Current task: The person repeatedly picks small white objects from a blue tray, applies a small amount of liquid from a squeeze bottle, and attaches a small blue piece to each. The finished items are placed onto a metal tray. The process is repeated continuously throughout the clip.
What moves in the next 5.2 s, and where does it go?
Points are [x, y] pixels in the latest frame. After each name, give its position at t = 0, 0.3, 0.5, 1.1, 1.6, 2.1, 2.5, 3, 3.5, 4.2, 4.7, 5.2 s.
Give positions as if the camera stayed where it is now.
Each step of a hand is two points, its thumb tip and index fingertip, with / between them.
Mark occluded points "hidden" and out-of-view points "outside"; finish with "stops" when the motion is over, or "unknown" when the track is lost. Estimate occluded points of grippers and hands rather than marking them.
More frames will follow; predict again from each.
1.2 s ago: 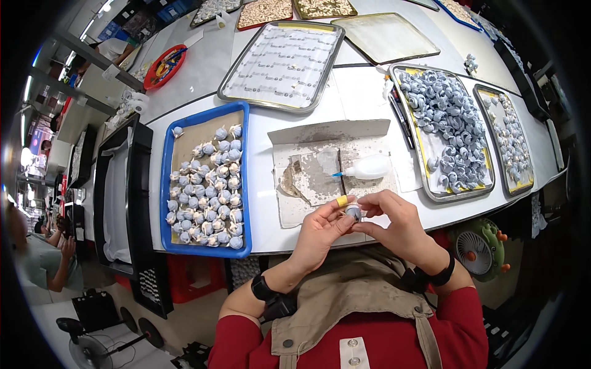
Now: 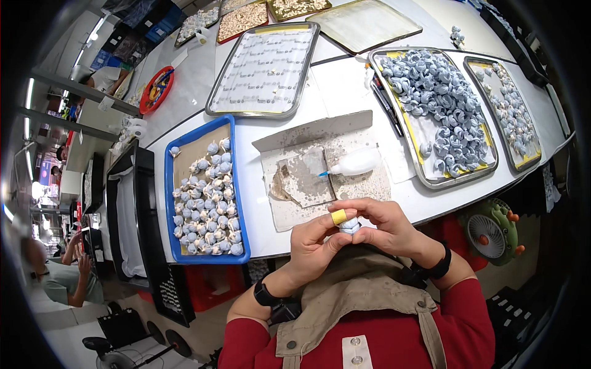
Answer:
blue-capped white figurine: [349, 225] [348, 232] [347, 232] [351, 236] [353, 229] [241, 178] [196, 156] stops
small white and blue figurine: [175, 151] [175, 151] [175, 151] [175, 151] [175, 151] [197, 165] [221, 178] [261, 201] [325, 207] [323, 214] stops
white squeeze bottle with blue nozzle: [356, 164] [356, 164] [356, 164] [356, 164] [356, 164] [356, 164] [356, 164] [359, 165] [387, 180] [377, 217] [371, 213] [372, 210]
left hand: [348, 237]/[351, 213] [347, 240]/[353, 221] [342, 242]/[350, 219] [347, 248]/[356, 227] [352, 237]/[357, 218] [192, 146]/[187, 143] [180, 151]/[179, 142] [255, 201]/[262, 184] [320, 207]/[322, 194] [333, 222]/[325, 201] [331, 222]/[324, 202] [329, 220]/[323, 202]
right hand: [350, 236]/[339, 202] [347, 242]/[340, 214] [345, 247]/[337, 212] [351, 249]/[343, 217] [353, 243]/[342, 207] [365, 205]/[357, 193] [387, 169]/[382, 162] [370, 172]/[370, 147] [389, 183]/[391, 175] [375, 221]/[388, 206] [370, 216]/[385, 203] [372, 214]/[387, 200]

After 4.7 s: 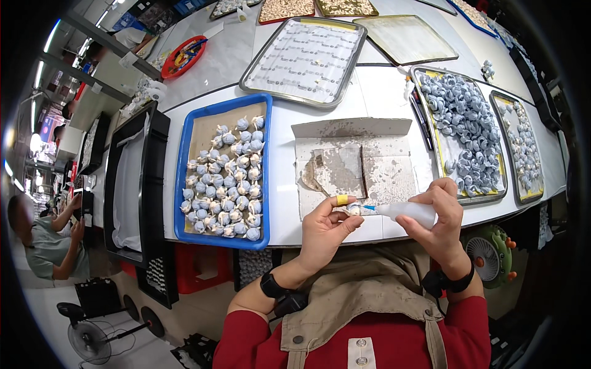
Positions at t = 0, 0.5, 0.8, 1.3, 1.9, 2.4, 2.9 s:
small white and blue figurine: [354, 209] [355, 209] [352, 206] [364, 218] [380, 210] [370, 204] [369, 203]
white squeeze bottle with blue nozzle: [410, 213] [411, 211] [409, 181] [396, 168] stops
small blue cap piece: hidden hidden hidden hidden [440, 175] [375, 212] [368, 208]
left hand: [359, 219]/[353, 198] [358, 217]/[352, 199] [352, 216]/[349, 199] [361, 229]/[361, 209] [375, 218]/[374, 199] [367, 211]/[368, 188] [367, 214]/[366, 190]
right hand: [401, 217]/[417, 208] [402, 216]/[417, 205] [404, 184]/[412, 178] [453, 175]/[455, 160] [435, 184]/[445, 173] [374, 224]/[383, 206] [376, 217]/[382, 210]

